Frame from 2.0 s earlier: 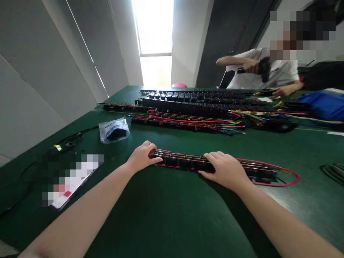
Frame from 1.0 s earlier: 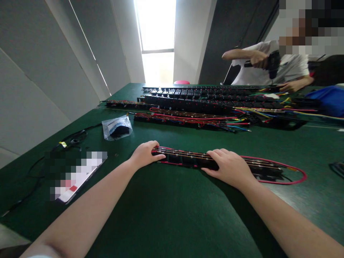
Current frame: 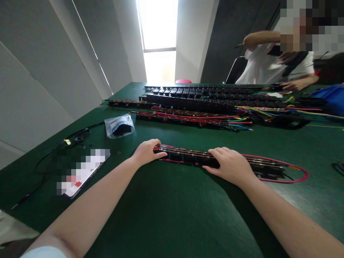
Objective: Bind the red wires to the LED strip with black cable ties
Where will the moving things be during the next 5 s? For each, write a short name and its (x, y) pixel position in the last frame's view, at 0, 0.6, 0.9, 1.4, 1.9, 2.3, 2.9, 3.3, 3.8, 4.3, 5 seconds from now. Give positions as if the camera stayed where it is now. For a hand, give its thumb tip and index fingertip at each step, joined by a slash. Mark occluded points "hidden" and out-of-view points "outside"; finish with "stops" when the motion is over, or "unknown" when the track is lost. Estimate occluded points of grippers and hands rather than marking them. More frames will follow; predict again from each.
black LED strip with red wires: (225, 161) (223, 161) (229, 168) (236, 173) (237, 173) (236, 169) (217, 164) (219, 163) (222, 165) (231, 170) (232, 170)
left hand: (166, 153)/(160, 147) (166, 155)/(164, 147) (168, 157)/(164, 150) (172, 158)/(175, 151) (174, 162)/(176, 155) (176, 163)/(175, 160) (175, 162)/(176, 155) (175, 162)/(174, 156) (171, 148)/(171, 152) (130, 134)/(127, 127) (128, 131)/(128, 128)
right hand: (204, 164)/(210, 155) (208, 166)/(215, 155) (221, 174)/(229, 163) (216, 178)/(218, 159) (179, 169)/(181, 159) (180, 169)/(181, 159) (182, 167)/(183, 159) (185, 165)/(188, 161) stops

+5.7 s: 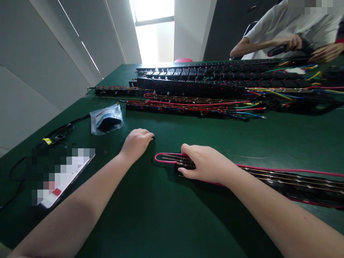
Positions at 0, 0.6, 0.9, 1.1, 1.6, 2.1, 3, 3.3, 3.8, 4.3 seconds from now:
black LED strip with red wires: (250, 177) (247, 176) (242, 173) (240, 173) (248, 180) (240, 177) (231, 173) (234, 174) (237, 176) (239, 176)
bunch of black cable ties: (152, 138) (166, 142) stops
left hand: (151, 137)/(153, 136) (165, 147)/(165, 136) (164, 143)/(166, 138) (170, 145)/(170, 141) (179, 169)/(174, 154) (180, 170)/(178, 156) (179, 170)/(175, 163) (165, 141)/(167, 140) (164, 146)/(162, 145) (163, 145)/(162, 147)
right hand: (180, 169)/(185, 160) (181, 170)/(185, 161) (182, 170)/(185, 161) (181, 169)/(184, 158) (184, 171)/(188, 162) (184, 174)/(187, 166) (181, 174)/(182, 166) stops

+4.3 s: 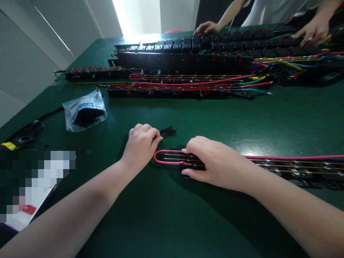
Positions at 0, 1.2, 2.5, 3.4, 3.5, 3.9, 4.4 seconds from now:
single black cable tie: hidden (182, 148) (201, 136) (199, 147) (199, 147) (197, 148) (194, 141)
left hand: (159, 137)/(158, 138) (175, 150)/(174, 153) (186, 169)/(173, 150) (181, 165)/(174, 153) (181, 165)/(175, 153) (180, 166)/(174, 157) (181, 167)/(174, 158)
right hand: (185, 171)/(188, 160) (188, 147)/(184, 145) (201, 129)/(199, 133) (201, 136)/(200, 142) (201, 136)/(199, 142) (200, 136)/(199, 142) (197, 135)/(196, 137)

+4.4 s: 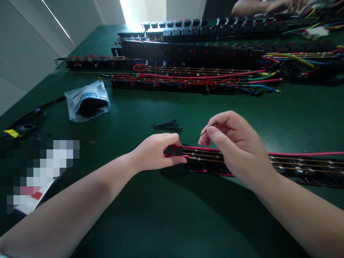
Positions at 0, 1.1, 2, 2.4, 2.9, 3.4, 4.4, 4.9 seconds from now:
black LED strip with red wires: (270, 165) (260, 164) (264, 164) (264, 164) (262, 164) (261, 164) (263, 163) (260, 163)
single black cable tie: (202, 134) (185, 150) (186, 146) stops
left hand: (186, 161)/(179, 152) (186, 161)/(179, 153) (187, 160)/(185, 148) (184, 145)/(186, 143) (182, 143)/(183, 144) (179, 145)/(186, 144) (179, 143)/(188, 143) (180, 143)/(186, 141)
right hand: (206, 128)/(205, 131) (190, 155)/(192, 161) (192, 150)/(188, 154) (192, 149)/(187, 152) (191, 149)/(187, 153) (192, 148)/(187, 151) stops

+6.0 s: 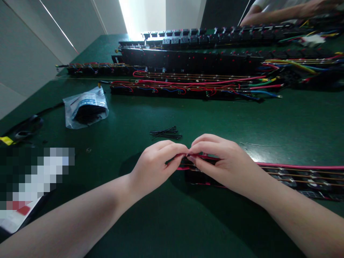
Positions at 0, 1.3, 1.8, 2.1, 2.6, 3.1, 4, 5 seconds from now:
black LED strip with red wires: (267, 176) (271, 178) (269, 178) (266, 176) (272, 180) (270, 181) (270, 181) (277, 181)

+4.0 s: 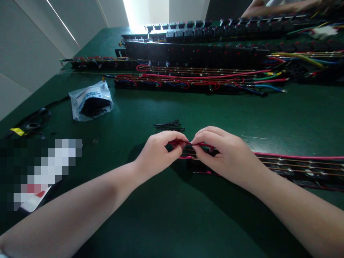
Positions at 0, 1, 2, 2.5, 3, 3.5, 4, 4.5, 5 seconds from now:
single black cable tie: (189, 144) (190, 144) (189, 144) (184, 142) (182, 141) (182, 142) (181, 143) (182, 142) (180, 145)
left hand: (181, 144)/(188, 142) (186, 148)/(192, 143) (186, 146)/(188, 147) (183, 142)/(184, 143) (183, 141)/(182, 140) (183, 140)/(182, 141) (183, 140)/(182, 139) (184, 140)/(183, 139) (179, 148)/(178, 155)
right hand: (197, 146)/(193, 148) (196, 144)/(192, 148) (196, 144)/(193, 149) (189, 165)/(190, 145) (190, 163)/(190, 149) (189, 167)/(190, 153) (191, 169)/(193, 155) (191, 170)/(192, 156) (188, 168)/(190, 152)

